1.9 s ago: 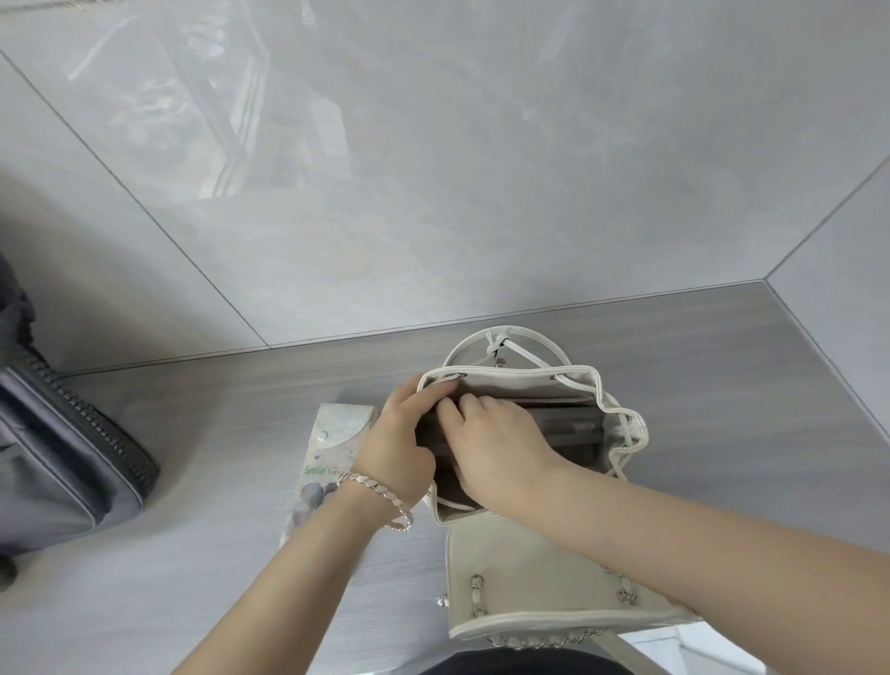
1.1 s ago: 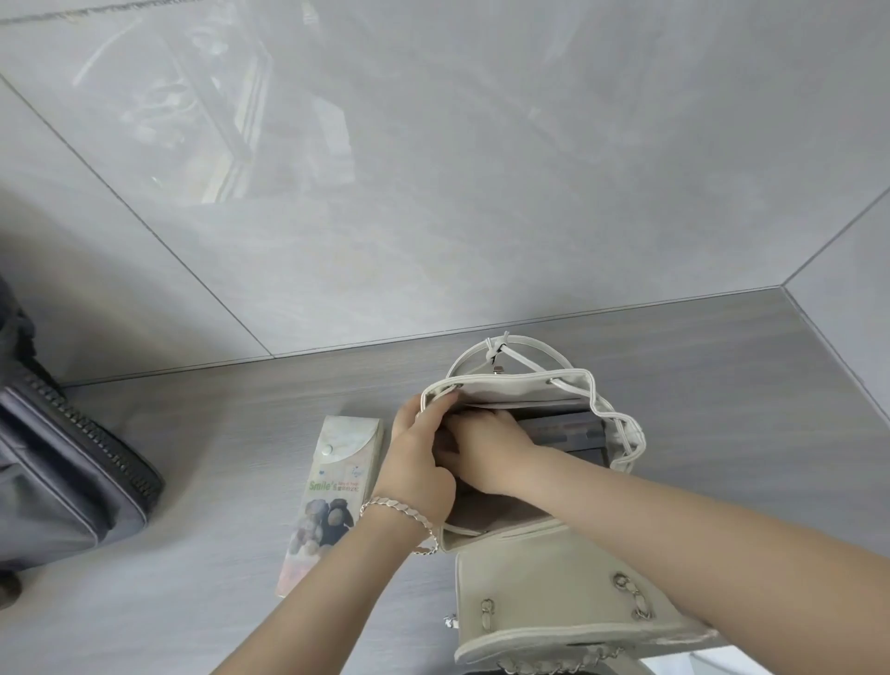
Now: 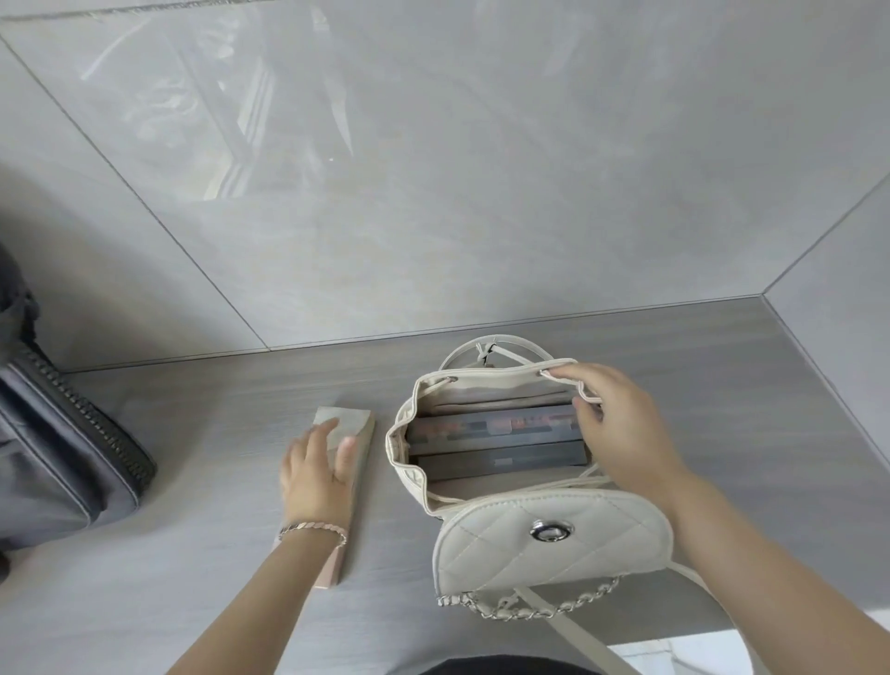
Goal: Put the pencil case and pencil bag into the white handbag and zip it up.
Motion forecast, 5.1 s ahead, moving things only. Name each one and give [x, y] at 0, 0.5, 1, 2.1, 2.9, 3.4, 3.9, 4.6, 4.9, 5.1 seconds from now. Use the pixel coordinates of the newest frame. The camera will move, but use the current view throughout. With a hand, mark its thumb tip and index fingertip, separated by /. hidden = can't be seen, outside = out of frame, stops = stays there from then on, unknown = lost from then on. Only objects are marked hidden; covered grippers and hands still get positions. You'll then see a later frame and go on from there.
white quilted handbag: [521, 487] [523, 484] [541, 500] [529, 496] [531, 476] [523, 503] [525, 517] [517, 498] [522, 494] [518, 501]
grape-print pencil bag: [334, 494] [350, 397] [496, 428] [507, 440] [491, 419] [492, 444] [498, 456] [489, 442] [492, 442] [502, 443]
left hand: [362, 431]/[337, 421] [377, 425]/[365, 327] [518, 460]/[576, 393] [544, 473]/[561, 385] [424, 447]/[407, 461] [437, 495]/[407, 503] [446, 439]/[407, 470] [437, 461]/[403, 449] [403, 501]/[403, 468] [399, 501]/[396, 491]
right hand: [583, 397]/[543, 373] [575, 392]/[547, 370] [593, 400]/[577, 379] [597, 400]/[568, 372] [466, 469]/[451, 370] [457, 514]/[452, 405] [459, 508]/[442, 408] [453, 488]/[459, 411] [450, 494]/[456, 406] [442, 493]/[451, 406]

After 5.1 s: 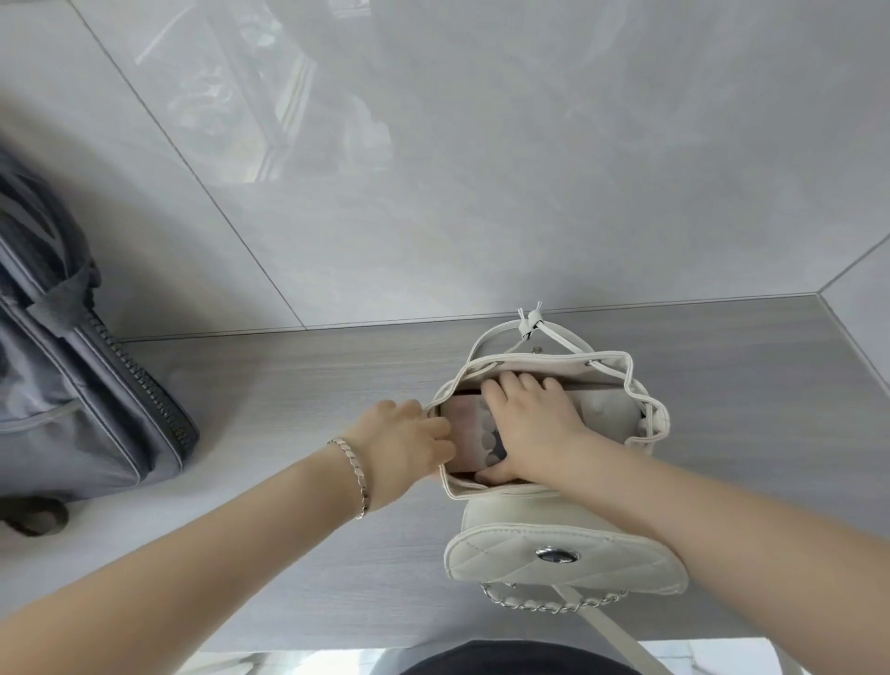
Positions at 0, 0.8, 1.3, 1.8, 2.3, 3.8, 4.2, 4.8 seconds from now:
white quilted handbag: [549, 487] [553, 493] [557, 493] [554, 494] [513, 428] [542, 425] [532, 430] [551, 443]
grape-print pencil bag: [535, 429] [549, 434] [542, 440] [547, 445] hidden hidden hidden hidden
left hand: [429, 479]/[428, 470] [446, 409]/[431, 420] [451, 413]/[439, 421] [469, 391]/[482, 390] [427, 410]/[466, 350] unknown
right hand: [472, 475]/[484, 390] [458, 425]/[483, 454] [532, 430]/[565, 467] [526, 364]/[556, 388] [524, 355]/[508, 375] [507, 458]/[522, 523] [483, 464]/[548, 501] [531, 486]/[598, 519]

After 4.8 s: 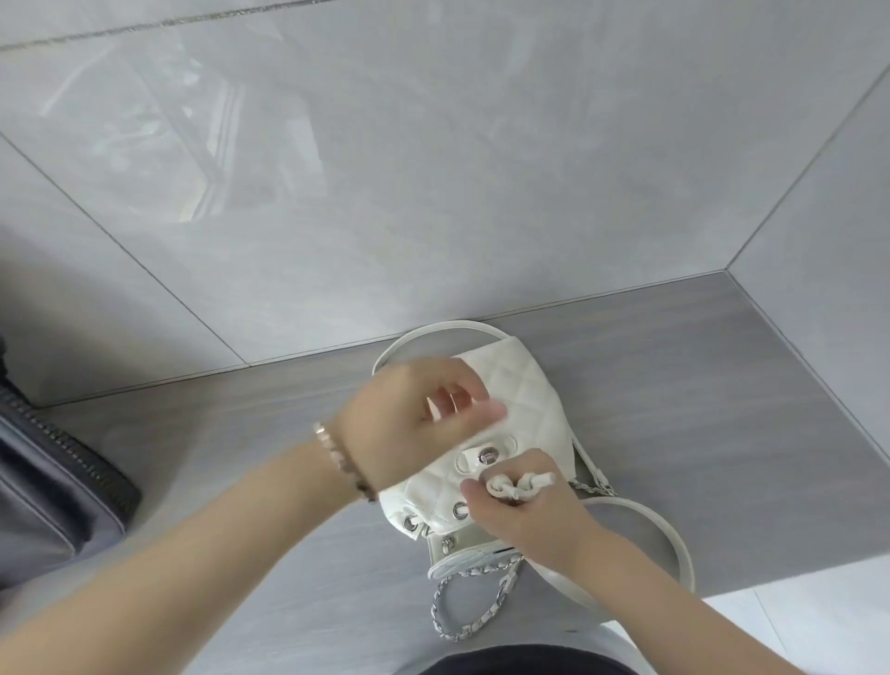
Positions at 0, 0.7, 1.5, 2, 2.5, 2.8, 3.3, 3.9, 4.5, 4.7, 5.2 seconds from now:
white quilted handbag: [480, 445] [467, 441] [461, 440] [466, 441] [469, 444] [468, 442] [463, 432] stops
left hand: [515, 421]/[502, 415] [520, 461]/[510, 465] [542, 465]/[520, 479] [466, 470]/[433, 454] [479, 446]/[481, 419] [476, 430]/[487, 449] [504, 422]/[486, 448] [494, 441]/[485, 447] [485, 431]/[483, 436] stops
right hand: [467, 490]/[528, 511] [463, 487]/[450, 462] [499, 471]/[499, 474] [486, 493]/[485, 489] [484, 456]/[502, 451] [486, 563]/[488, 536] [485, 433]/[498, 438] [487, 442]/[500, 437] [493, 442]/[496, 428] [490, 435]/[495, 416] [491, 448]/[493, 459]

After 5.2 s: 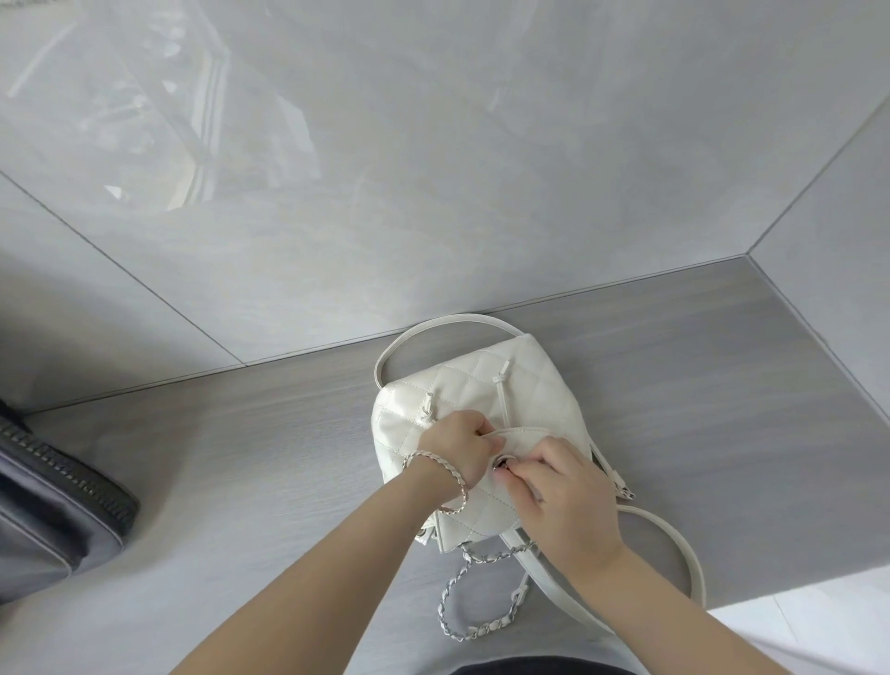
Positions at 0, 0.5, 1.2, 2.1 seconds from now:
white quilted handbag: [480, 443] [479, 442] [465, 397] [638, 360]
left hand: [498, 432]/[494, 442] [499, 432]/[495, 442] [445, 353]/[440, 362] [671, 345]/[674, 352]
right hand: [506, 459]/[508, 468] [494, 460]/[505, 479] [564, 542]/[543, 508] [790, 348]/[746, 330]

